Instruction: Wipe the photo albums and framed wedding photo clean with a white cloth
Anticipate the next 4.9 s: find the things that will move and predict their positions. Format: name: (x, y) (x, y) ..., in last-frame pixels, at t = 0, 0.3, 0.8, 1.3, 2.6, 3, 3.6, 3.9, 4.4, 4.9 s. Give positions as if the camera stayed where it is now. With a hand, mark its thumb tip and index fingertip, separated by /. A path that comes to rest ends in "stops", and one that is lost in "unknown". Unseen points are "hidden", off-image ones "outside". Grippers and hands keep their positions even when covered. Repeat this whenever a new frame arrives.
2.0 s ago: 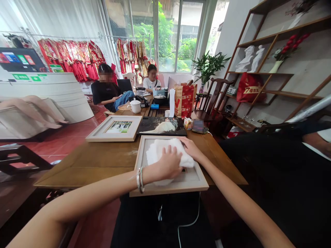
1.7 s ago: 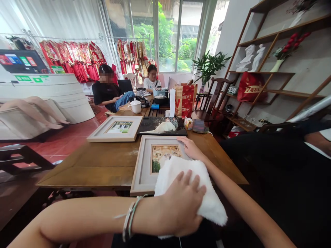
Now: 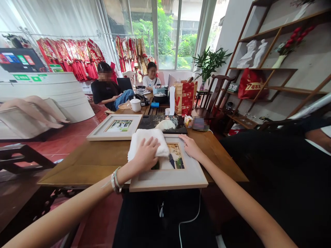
white cloth: (147, 146) (151, 166) (165, 149) (172, 165) (167, 147) (151, 186) (147, 137) (144, 160) (156, 153) (170, 151)
left hand: (156, 155)/(159, 143) (160, 184)/(169, 164) (175, 164)/(178, 149) (188, 179)/(190, 164) (177, 160)/(179, 149) (156, 206)/(166, 185) (152, 146)/(158, 136) (148, 175)/(155, 165) (164, 168)/(170, 154) (177, 165)/(183, 151)

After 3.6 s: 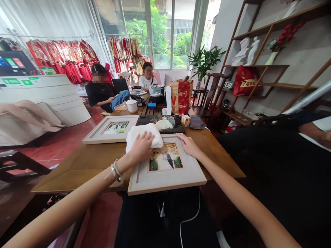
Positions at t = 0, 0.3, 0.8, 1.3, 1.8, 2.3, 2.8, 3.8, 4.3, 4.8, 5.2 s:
white cloth: (143, 138) (140, 162) (153, 154) (167, 151) (176, 177) (164, 141) (179, 179) (147, 143) (154, 181) (150, 147) (158, 172)
left hand: (149, 147)/(155, 137) (146, 177)/(153, 167) (161, 168)/(167, 154) (175, 165)/(180, 151) (184, 201)/(192, 176) (170, 152)/(177, 141) (195, 199)/(196, 175) (154, 155)/(162, 142) (158, 203)/(175, 177) (154, 160)/(165, 146) (158, 191)/(176, 171)

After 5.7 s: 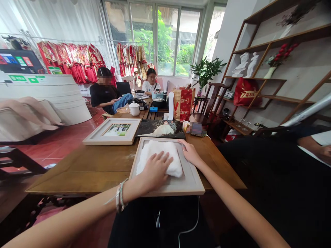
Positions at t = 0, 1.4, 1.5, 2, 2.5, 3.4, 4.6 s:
white cloth: (159, 158) (162, 157) (160, 152) (167, 165) (147, 170) hidden (170, 161)
left hand: (166, 175)/(174, 159) (166, 167)/(174, 158) (166, 162)/(174, 153) (173, 181)/(184, 169) (152, 183)/(164, 171) unknown

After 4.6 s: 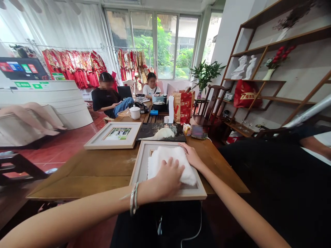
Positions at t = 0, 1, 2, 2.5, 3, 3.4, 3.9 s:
white cloth: (171, 165) (150, 152) (146, 161) (161, 158) (174, 180) (154, 162) (107, 175)
left hand: (181, 183)/(183, 168) (153, 162)/(161, 152) (148, 175)/(160, 162) (168, 173)/(174, 158) (183, 201)/(189, 180) (155, 171)/(164, 161) (100, 188)/(122, 169)
right hand: (184, 151)/(176, 144) (184, 152)/(177, 144) (185, 152)/(177, 143) (185, 152)/(176, 144) (184, 152)/(176, 144) (181, 152)/(177, 142) (187, 158)/(193, 150)

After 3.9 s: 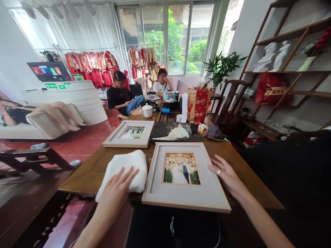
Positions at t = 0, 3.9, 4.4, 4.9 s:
framed wedding photo with golden backdrop: (182, 169) (133, 132) (134, 134) (132, 135)
framed wedding photo with green garden: (132, 133) hidden hidden (110, 132)
right hand: (208, 163)/(213, 154) (139, 131)/(144, 128) (139, 134)/(142, 129) (152, 130)/(154, 126)

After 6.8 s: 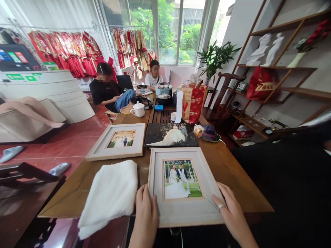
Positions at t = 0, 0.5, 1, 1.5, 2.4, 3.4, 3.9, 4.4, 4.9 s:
white cloth: (111, 194) (111, 193) (184, 226) (203, 180) (191, 208) (192, 196) (198, 176) (200, 167) (208, 208)
framed wedding photo with green garden: (182, 180) (184, 202) stops
left hand: (153, 196)/(151, 184) (104, 219)/(119, 198) (160, 206)/(160, 190) (154, 164)/(158, 161) (163, 167)/(169, 158) (159, 164)/(166, 155) (159, 164)/(168, 159) (157, 163)/(165, 154) (163, 167)/(167, 159)
right hand: (215, 194)/(212, 183) (218, 191)/(222, 176) (199, 235)/(196, 196) (215, 198)/(206, 182) (204, 232)/(182, 209) (209, 219)/(187, 201) (212, 197)/(194, 178) (206, 186)/(191, 171) (227, 238)/(203, 208)

